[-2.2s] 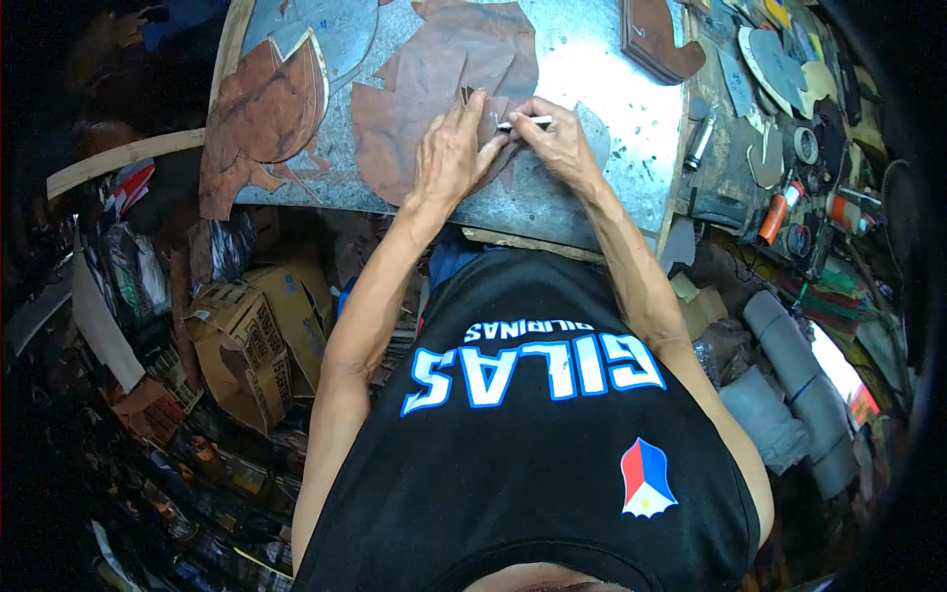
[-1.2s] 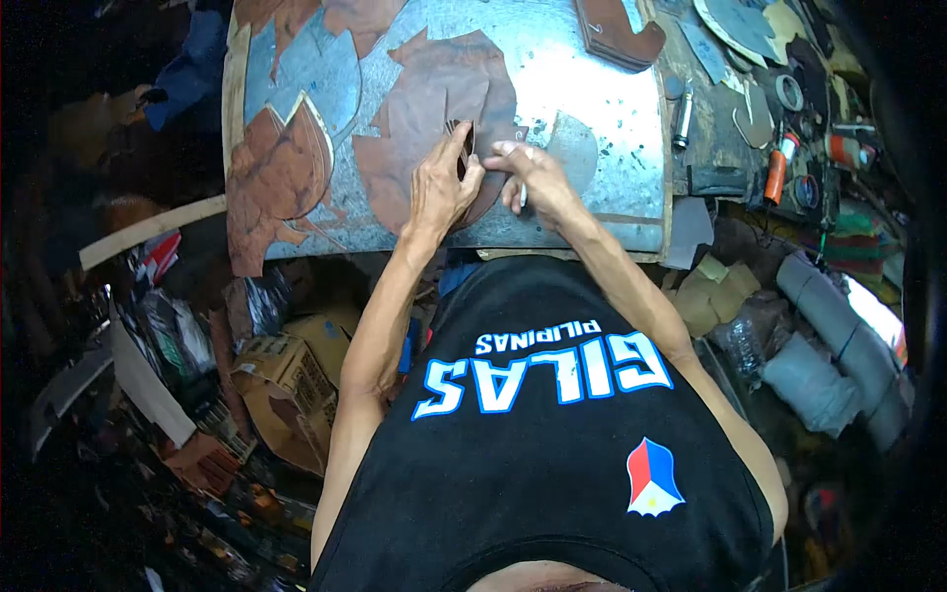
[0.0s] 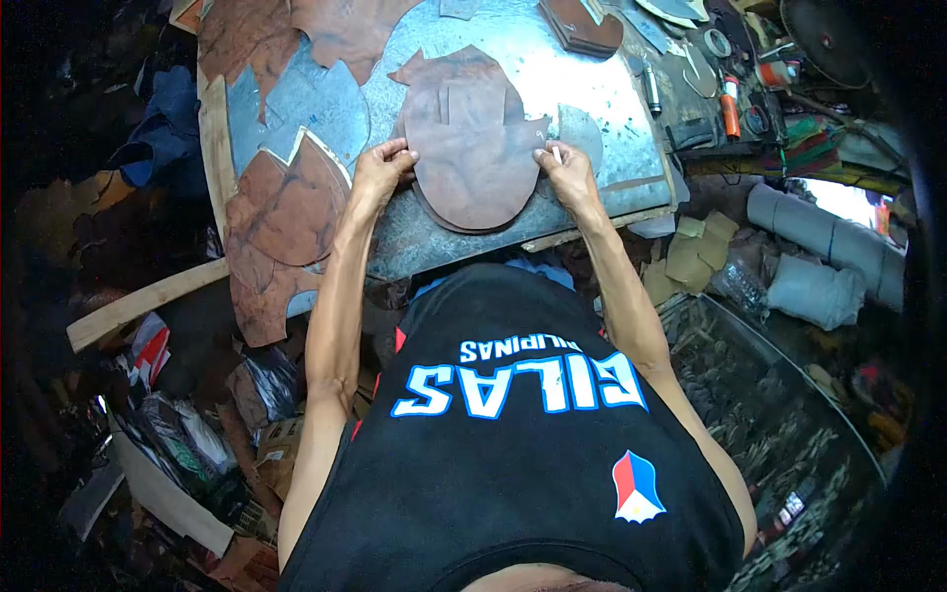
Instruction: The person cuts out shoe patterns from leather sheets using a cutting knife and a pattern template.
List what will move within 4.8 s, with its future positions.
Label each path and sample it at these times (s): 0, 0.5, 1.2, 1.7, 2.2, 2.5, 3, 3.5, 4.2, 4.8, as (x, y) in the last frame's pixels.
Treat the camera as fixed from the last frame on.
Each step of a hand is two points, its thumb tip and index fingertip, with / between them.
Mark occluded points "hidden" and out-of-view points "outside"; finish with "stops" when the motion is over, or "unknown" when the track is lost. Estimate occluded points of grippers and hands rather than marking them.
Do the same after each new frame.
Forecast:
white marking pen: (556, 152) (512, 163) (431, 187) (367, 165) (323, 165) (349, 105) (354, 238) (359, 199) (342, 197) (342, 190)
stack of rounded brown leather cutouts: (293, 210) (293, 210) (295, 205) (298, 204) (278, 223) (235, 275) (283, 226) (298, 230) (284, 213) (288, 222)
cream template with red writing: hidden hidden hidden hidden (287, 178) (282, 151) (302, 120) stops
left hand: (417, 151)/(411, 142) (412, 160)/(406, 149) (342, 163)/(292, 142) (328, 157)/(293, 141) (221, 174)/(231, 187) (134, 279)/(168, 271) (178, 224)/(216, 215) (259, 227)/(246, 226) (216, 203)/(224, 186) (223, 200)/(228, 183)
right hand: (536, 152)/(536, 148) (529, 153)/(542, 141) (423, 185)/(415, 162) (351, 179)/(349, 176) (303, 181)/(309, 184) (325, 118)/(325, 120) (337, 239)/(320, 207) (357, 199)/(338, 172) (334, 197)/(328, 145) (316, 209)/(299, 181)

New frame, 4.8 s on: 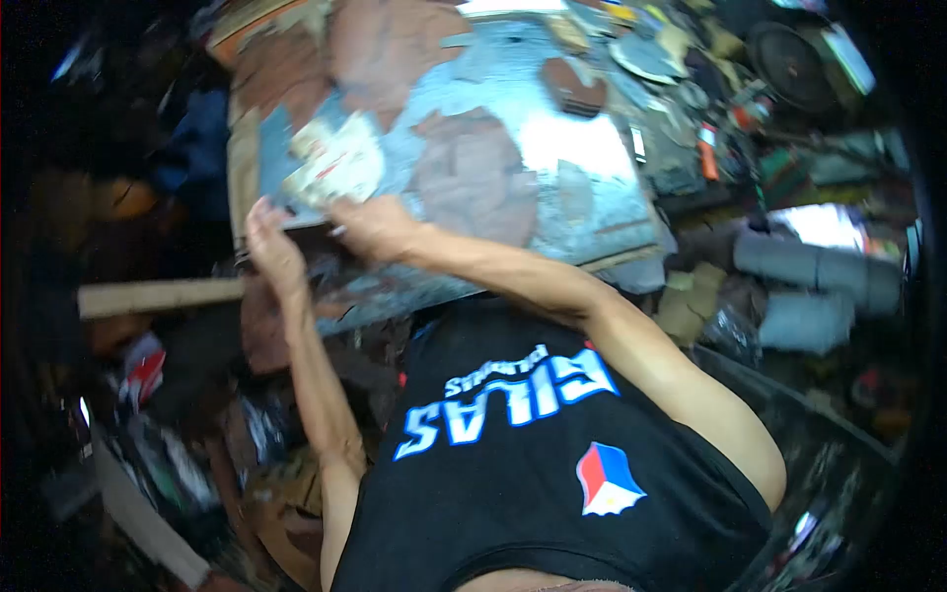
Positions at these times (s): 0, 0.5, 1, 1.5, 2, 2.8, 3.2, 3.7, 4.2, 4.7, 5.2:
white marking pen: (371, 215) (376, 203) (457, 191) (440, 221) (536, 212) (581, 198) (572, 192) (549, 180) stops
stack of rounded brown leather cutouts: (314, 244) (305, 230) (370, 180) (363, 206) (474, 198) (478, 203) (491, 202) (481, 196) stops
left hand: (261, 207)/(266, 196) (230, 247)/(231, 231) (318, 190)/(300, 164) (324, 229)/(310, 206) (435, 198)/(417, 187) (436, 197)/(424, 183) (445, 187)/(425, 161) (534, 203)/(517, 182) (532, 203)/(517, 182) (532, 202)/(516, 181) (522, 194)/(520, 163)
right hand: (343, 233)/(330, 205) (358, 213)/(356, 192) (435, 182)/(435, 169) (432, 227)/(429, 205) (523, 210)/(527, 193) (571, 192)/(565, 191) (562, 190)/(559, 192) (540, 179)/(535, 182) stops

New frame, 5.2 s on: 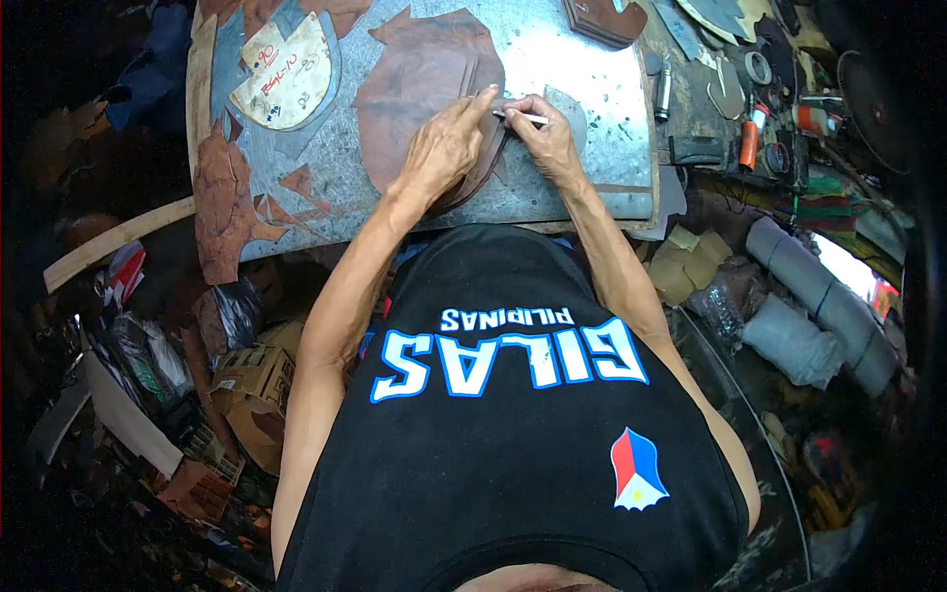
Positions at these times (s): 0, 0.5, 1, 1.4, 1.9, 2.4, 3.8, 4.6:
white marking pen: (522, 115) (533, 112) (522, 122) (527, 119) (521, 114) (520, 177) (527, 155) hidden
stack of rounded brown leather cutouts: hidden hidden hidden hidden hidden hidden (423, 200) (406, 162)
left hand: (481, 130)/(485, 91) (493, 132)/(478, 92) (478, 127)/(479, 88) (483, 126)/(478, 89) (477, 126)/(485, 84) (472, 122)/(474, 70) (388, 148)/(359, 118) (340, 146)/(374, 131)
right hand: (509, 112)/(506, 115) (519, 110)/(515, 113) (507, 118)/(505, 119) (512, 113)/(510, 115) (509, 111)/(508, 114) (524, 132)/(505, 129) (499, 142)/(517, 132) (500, 107)/(508, 115)

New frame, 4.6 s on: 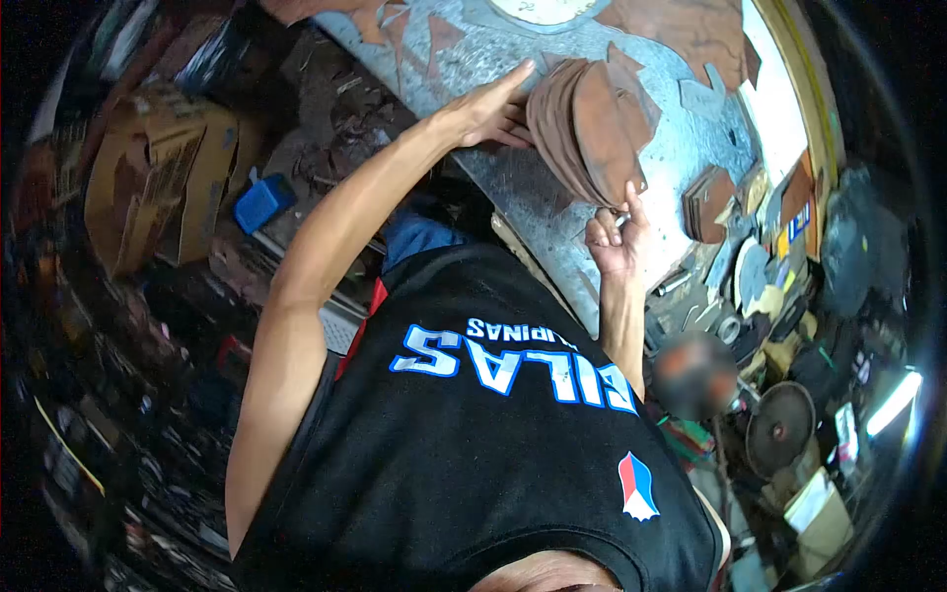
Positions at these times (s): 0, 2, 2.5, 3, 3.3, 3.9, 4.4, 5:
stack of rounded brown leather cutouts: (553, 136) (332, 334) (321, 347) (318, 352) (316, 357) (310, 367) (310, 367) hidden
stack of rounded brown leather cutouts: (601, 130) (326, 329) (325, 339) (320, 347) (317, 352) (308, 365) (308, 365) hidden
left hand: (537, 68)/(543, 88) (356, 343)/(357, 332) (296, 300)/(301, 308) (630, 182)/(613, 172) (630, 214)/(622, 195) (587, 232)/(591, 191) (484, 270)/(487, 245) (527, 191)/(540, 156)
right hand: (632, 188)/(627, 197) (376, 281)/(377, 264) (448, 267)/(467, 269) (727, 243)/(708, 251) (717, 230)/(698, 228) (687, 187)/(685, 169) (512, 228)/(505, 206) (596, 198)/(615, 189)

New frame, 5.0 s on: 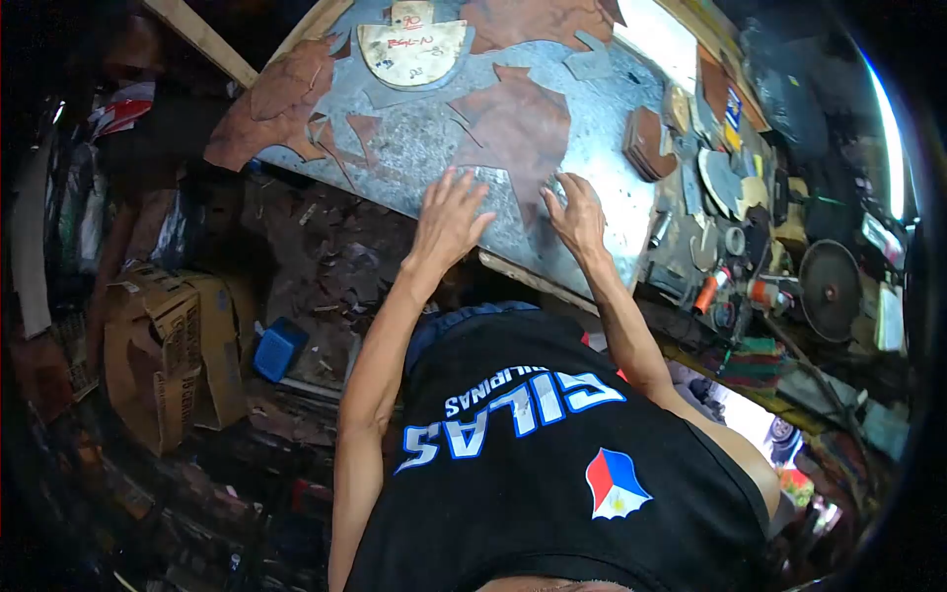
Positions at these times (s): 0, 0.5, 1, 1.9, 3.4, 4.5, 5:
white marking pen: hidden (482, 109) (476, 51) (454, 66) hidden (670, 242) (670, 242)
metal-handled cutting knife: (660, 228) (660, 228) (660, 228) (660, 228) (691, 223) hidden hidden
left hand: (491, 217)/(486, 184) (458, 185)/(440, 157) (308, 96)/(277, 72) (305, 100)/(289, 74) (486, 143)/(483, 107) stops
right hand: (549, 192)/(560, 177) (483, 104)/(479, 95) (454, 41)/(458, 49) (455, 66)/(464, 60) (687, 215)/(692, 217) (661, 100)/(686, 105) (593, 49)/(610, 51)

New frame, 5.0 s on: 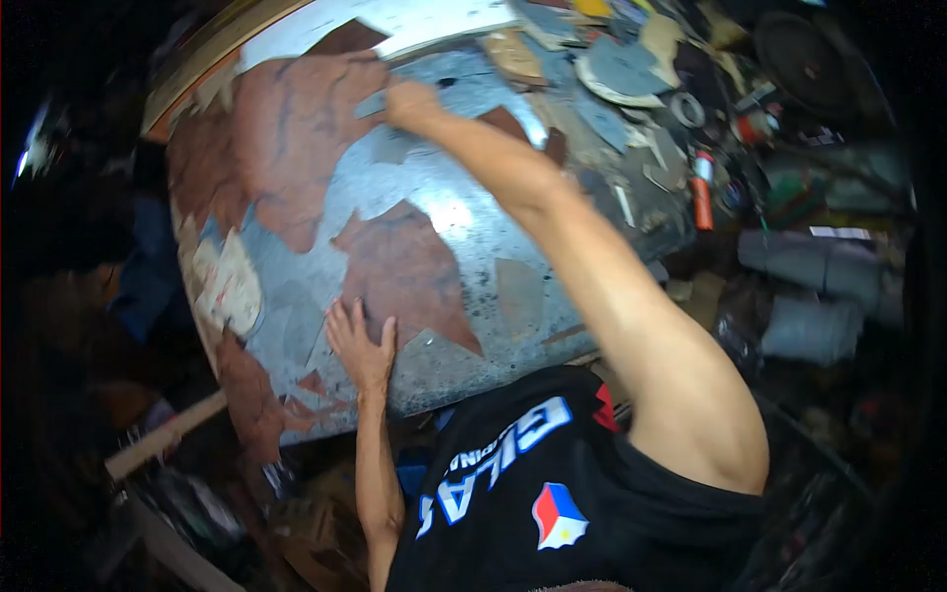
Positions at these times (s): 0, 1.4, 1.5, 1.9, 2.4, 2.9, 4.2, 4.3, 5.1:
blue-gray notched shoe template: (389, 130) (595, 131) stops
metal-handled cutting knife: hidden hidden hidden hidden (744, 203) (473, 332) (462, 341) (463, 351) (482, 315)
gray L-shaped shoe template: hidden (662, 156) (660, 156) (663, 156) (712, 159) (463, 280) (460, 308) (453, 319) (442, 309)
right hand: (378, 115)/(395, 91) (664, 166)/(684, 171) (663, 167)/(680, 171) (663, 165)/(681, 172) (734, 170)/(739, 168) (486, 313)/(476, 300) (459, 348)/(465, 286) (457, 358)/(462, 296) (480, 322)/(479, 281)

